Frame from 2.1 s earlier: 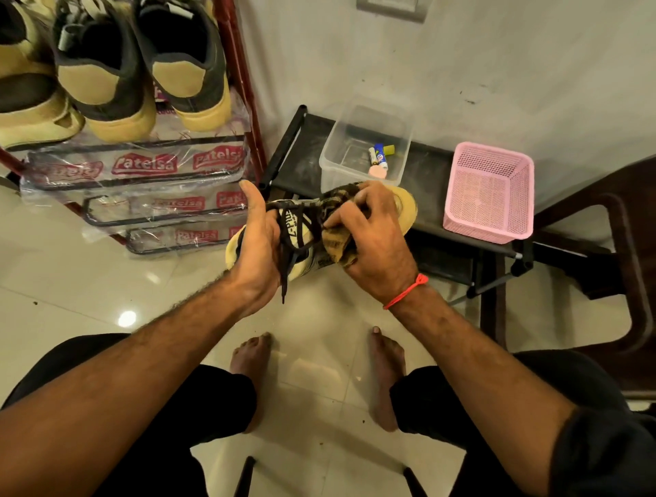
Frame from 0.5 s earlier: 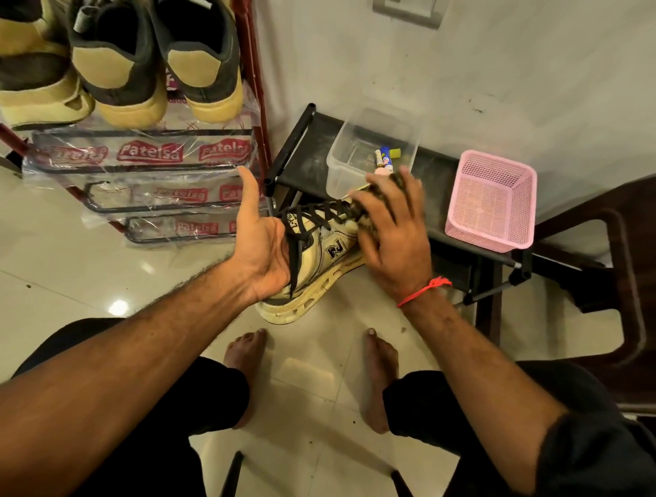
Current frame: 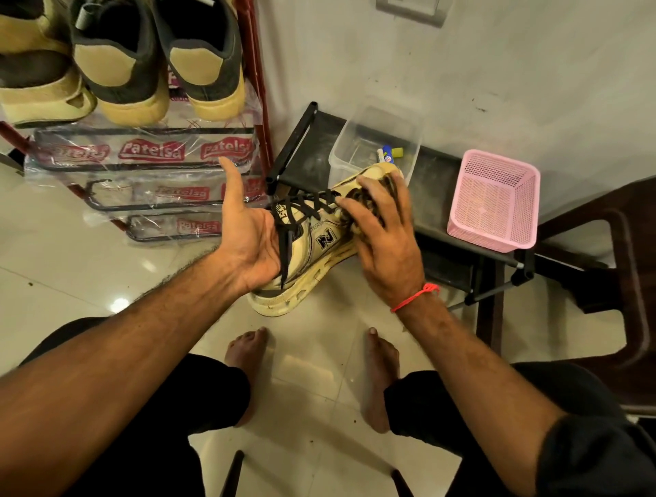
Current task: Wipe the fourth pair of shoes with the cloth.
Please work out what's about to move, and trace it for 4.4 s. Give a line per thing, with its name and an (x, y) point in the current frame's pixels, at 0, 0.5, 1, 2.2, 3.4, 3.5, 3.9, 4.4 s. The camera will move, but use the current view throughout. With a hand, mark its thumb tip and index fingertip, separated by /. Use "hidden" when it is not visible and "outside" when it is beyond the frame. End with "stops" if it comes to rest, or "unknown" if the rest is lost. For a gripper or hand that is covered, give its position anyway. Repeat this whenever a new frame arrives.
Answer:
cream and grey sneaker with black laces: (322, 238) (323, 235) (333, 246) (329, 240) (364, 275) (353, 273) (324, 286) (322, 274)
brown and black checked cloth: (369, 203) (376, 199) (376, 188) (354, 207) (411, 267) (395, 272) (367, 245) (354, 232)
left hand: (237, 157)/(327, 198) (233, 158)/(327, 196) (262, 173)/(345, 217) (252, 171)/(336, 211) (375, 248)/(358, 257) (339, 231)/(347, 241) (317, 246)/(320, 256) (307, 237)/(320, 246)
right hand: (345, 228)/(333, 199) (374, 221)/(362, 185) (373, 202)/(370, 169) (347, 229)/(340, 191) (423, 246)/(422, 221) (406, 246)/(413, 219) (362, 221)/(378, 194) (352, 231)/(355, 202)

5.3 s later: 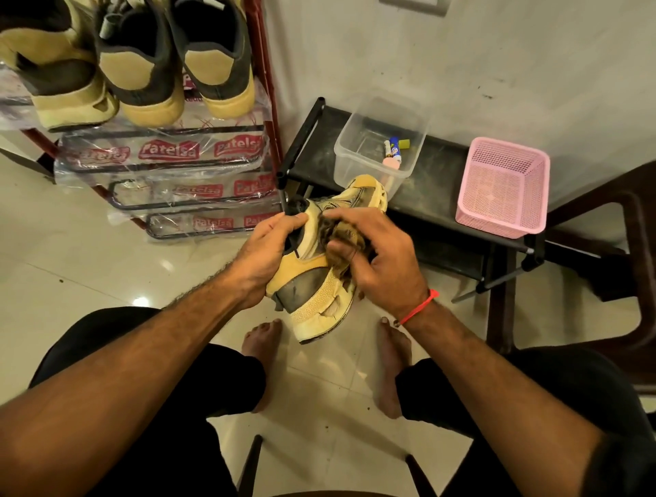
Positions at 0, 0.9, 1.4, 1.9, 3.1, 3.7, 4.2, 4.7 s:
cream and grey sneaker with black laces: (320, 256) (329, 234) (327, 268) (306, 281) (340, 284) (333, 272) (333, 266) (322, 251)
brown and black checked cloth: (346, 246) (315, 279) (371, 222) (321, 263) (408, 220) (378, 223) (391, 223) (386, 241)
left hand: (304, 216)/(314, 225) (309, 217)/(319, 229) (320, 227)/(329, 240) (309, 224)/(317, 235) (334, 263)/(335, 278) (322, 249)/(317, 270) (316, 245)/(310, 266) (310, 234)/(314, 246)
right hand: (337, 239)/(334, 211) (312, 277)/(298, 253) (372, 211)/(392, 194) (305, 285)/(298, 250) (403, 222)/(403, 202) (379, 232)/(377, 209) (387, 233)/(382, 209) (369, 234)/(372, 212)

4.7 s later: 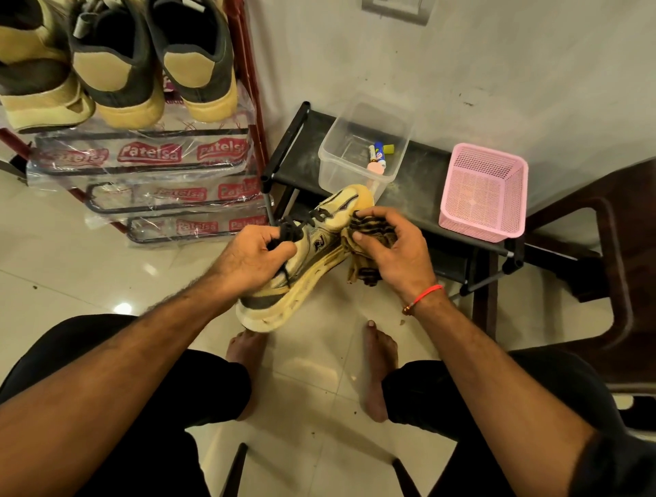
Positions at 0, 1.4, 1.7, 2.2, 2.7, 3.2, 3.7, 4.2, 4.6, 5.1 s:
cream and grey sneaker with black laces: (305, 256) (302, 231) (306, 236) (301, 230) (292, 269) (311, 266) (293, 264) (298, 279) (293, 277) (289, 231)
brown and black checked cloth: (369, 246) (354, 224) (394, 215) (276, 289) (311, 263) (373, 216) (331, 249) (326, 251) (323, 261) (305, 261)
left hand: (293, 239)/(297, 251) (307, 258)/(298, 257) (310, 250)/(303, 244) (277, 210)/(288, 213) (291, 219)/(304, 229) (308, 228)/(316, 235) (289, 213)/(302, 223) (294, 229)/(297, 243) (301, 226)/(299, 234) (264, 212)/(280, 217)
right hand: (352, 238)/(355, 217) (376, 243)/(356, 211) (394, 237)/(383, 206) (289, 299)/(269, 277) (308, 277)/(296, 248) (380, 227)/(374, 200) (320, 247)/(324, 219) (316, 254)/(308, 228) (324, 268)/(308, 244) (303, 272)/(291, 239)

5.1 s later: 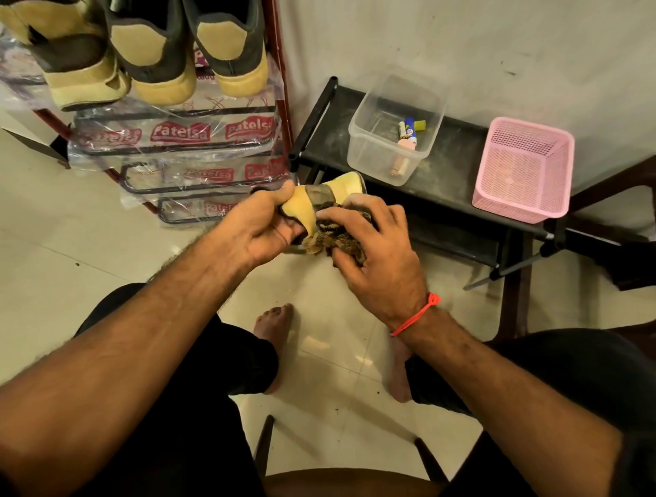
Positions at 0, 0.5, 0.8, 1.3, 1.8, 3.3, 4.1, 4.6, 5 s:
cream and grey sneaker with black laces: (320, 207) (317, 197) (322, 226) (333, 228) (330, 249) (310, 251) (300, 242) (301, 240) (321, 246)
brown and black checked cloth: (338, 236) (367, 214) (334, 223) (379, 203) (362, 207) (365, 235) (339, 234) (349, 232) (385, 219)
left hand: (295, 188)/(311, 194) (343, 190)/(326, 200) (302, 178)/(299, 189) (317, 175)/(331, 184) (336, 200)/(311, 221) (309, 214)/(312, 226) (313, 181)/(315, 203) (302, 190)/(306, 204) (307, 205)/(302, 224)
right hand: (336, 247)/(325, 214) (367, 212)/(373, 179) (334, 241)/(335, 217) (376, 196)/(384, 172) (355, 200)/(356, 176) (351, 224)/(348, 204) (329, 232)/(322, 208) (347, 226)/(337, 202) (385, 213)/(373, 185)

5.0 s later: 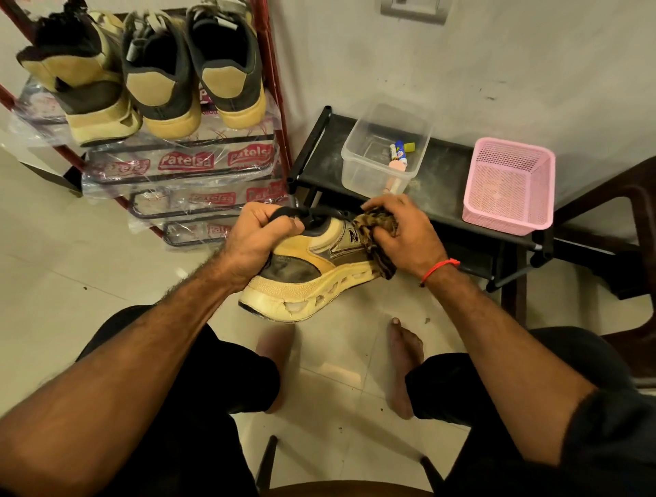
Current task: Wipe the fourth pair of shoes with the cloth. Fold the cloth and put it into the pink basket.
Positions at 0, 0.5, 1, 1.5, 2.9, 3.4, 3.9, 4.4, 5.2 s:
cream and grey sneaker with black laces: (316, 262) (293, 269) (288, 233) (264, 207) outside (26, 66) outside (7, 80) (7, 80)
brown and black checked cloth: (377, 236) (350, 256) (333, 219) (306, 191) (174, 158) (185, 159) (204, 167) (331, 176) (355, 238)
left hand: (302, 225)/(299, 242) (317, 223)/(315, 235) (296, 257)/(269, 201) (258, 231)/(230, 176) outside (17, 81)/outside (82, 124)/(35, 80) (310, 164)/(311, 164) (344, 169)/(353, 172)
right hand: (376, 230)/(365, 205) (322, 264)/(316, 224) (321, 231)/(317, 204) (296, 198)/(288, 172) (163, 170)/(193, 128) (176, 171)/(207, 132) (212, 173)/(226, 137) (376, 156)/(357, 163) (365, 227)/(362, 227)

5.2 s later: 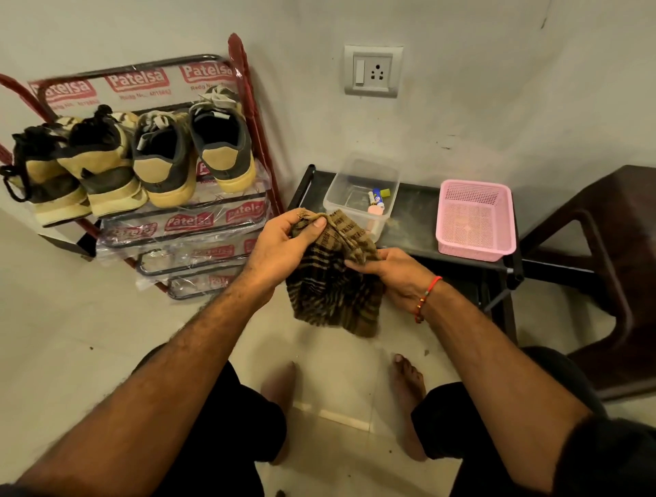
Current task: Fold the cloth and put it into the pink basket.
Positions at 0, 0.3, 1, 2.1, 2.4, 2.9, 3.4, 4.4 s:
brown and black checked cloth: (334, 275) (337, 277) (329, 262) (310, 314) (315, 294) (339, 284) (333, 276) (331, 276)
left hand: (318, 219)/(326, 220) (282, 222)/(289, 224) (252, 240)/(268, 240) (322, 283)/(342, 278) (299, 242)/(319, 240) (286, 233)/(309, 242) (289, 252)/(261, 223) (281, 263)/(278, 258)
right hand: (343, 265)/(341, 265) (358, 242)/(348, 245) (386, 218)/(361, 230) (339, 309)/(341, 246) (329, 307)/(314, 289) (365, 244)/(354, 249) (368, 269)/(376, 234) (387, 252)/(384, 249)

